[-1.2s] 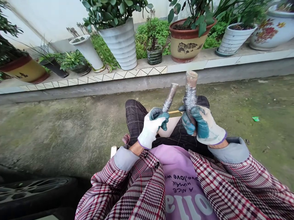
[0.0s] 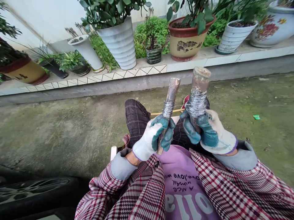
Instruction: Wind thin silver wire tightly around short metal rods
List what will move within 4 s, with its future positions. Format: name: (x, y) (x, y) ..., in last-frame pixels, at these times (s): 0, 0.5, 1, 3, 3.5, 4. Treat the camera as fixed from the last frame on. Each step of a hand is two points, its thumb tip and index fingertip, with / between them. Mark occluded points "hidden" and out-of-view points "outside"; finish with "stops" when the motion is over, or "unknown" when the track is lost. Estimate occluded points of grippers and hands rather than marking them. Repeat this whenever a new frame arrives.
thick wire-wrapped rod: (198, 101) (197, 107) (173, 134) hidden hidden hidden
thin wire-wrapped rod: hidden hidden hidden (120, 110) (135, 105) (154, 99)
left hand: (166, 120)/(173, 126) (175, 126)/(171, 126) (166, 120)/(164, 118) (126, 100)/(122, 105) unknown
right hand: (199, 116)/(183, 116) (192, 124)/(190, 128) (182, 142)/(176, 131) unknown

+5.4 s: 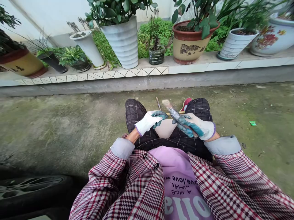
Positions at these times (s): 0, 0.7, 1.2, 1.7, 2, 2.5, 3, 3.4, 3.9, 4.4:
thick wire-wrapped rod: (175, 114) (171, 121) (172, 127) (172, 120) (175, 113) (171, 126) (171, 123) (172, 115) (169, 132) (172, 115)
left hand: (164, 119)/(165, 118) (164, 126)/(166, 126) (167, 126)/(169, 125) (165, 124)/(167, 125) (167, 122)/(169, 121) unknown
right hand: (177, 120)/(174, 123) (178, 126)/(179, 125) (176, 133)/(178, 135) (177, 125)/(178, 125) (177, 117)/(178, 120) (176, 132)/(174, 130) (176, 128)/(177, 129) (174, 120)/(174, 121) (177, 136)/(179, 136) (175, 122)/(175, 121)

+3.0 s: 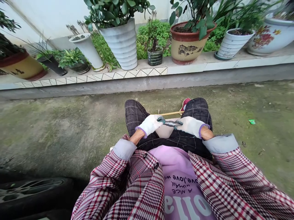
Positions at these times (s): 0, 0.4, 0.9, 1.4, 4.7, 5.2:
thick wire-wrapped rod: (170, 123) (171, 115) (168, 132) (171, 115) stops
left hand: (163, 123)/(164, 123) (164, 121)/(167, 119) (163, 127)/(164, 127) (164, 121)/(166, 120) (169, 123)/(171, 124) (167, 131)/(168, 131)
right hand: (176, 128)/(176, 128) (173, 120)/(173, 121) (176, 135)/(178, 136) (175, 121)/(174, 121) (174, 121)/(175, 123) unknown

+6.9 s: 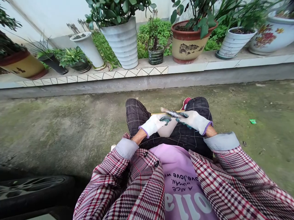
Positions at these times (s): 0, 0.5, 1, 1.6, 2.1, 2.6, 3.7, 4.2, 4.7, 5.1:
thick wire-wrapped rod: (173, 114) (174, 117) (173, 114) (172, 111) (169, 129) hidden (177, 108) (177, 107) (185, 105) (190, 103)
left hand: (167, 122)/(170, 120) (168, 123)/(171, 123) (166, 125)/(166, 125) (167, 120)/(171, 119) (165, 121)/(168, 121) (169, 128)/(168, 127) (164, 115)/(166, 113) (158, 119)/(161, 115) (155, 114)/(159, 113) (158, 112)/(161, 111)
right hand: (177, 119)/(175, 116) (177, 124)/(178, 126) unknown

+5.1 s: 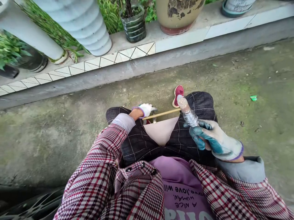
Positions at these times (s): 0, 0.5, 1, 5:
thick wire-wrapped rod: (191, 119) (196, 105) (191, 96) (188, 83)
right hand: (193, 128)/(190, 129) (195, 114)/(199, 123) (191, 102)/(196, 112) (189, 97)/(187, 95)

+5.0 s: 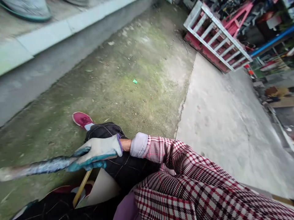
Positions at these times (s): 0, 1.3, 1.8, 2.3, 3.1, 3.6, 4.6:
thick wire-wrapped rod: (46, 166) outside outside outside outside outside outside
right hand: (71, 178)/(70, 170) outside outside outside outside outside outside

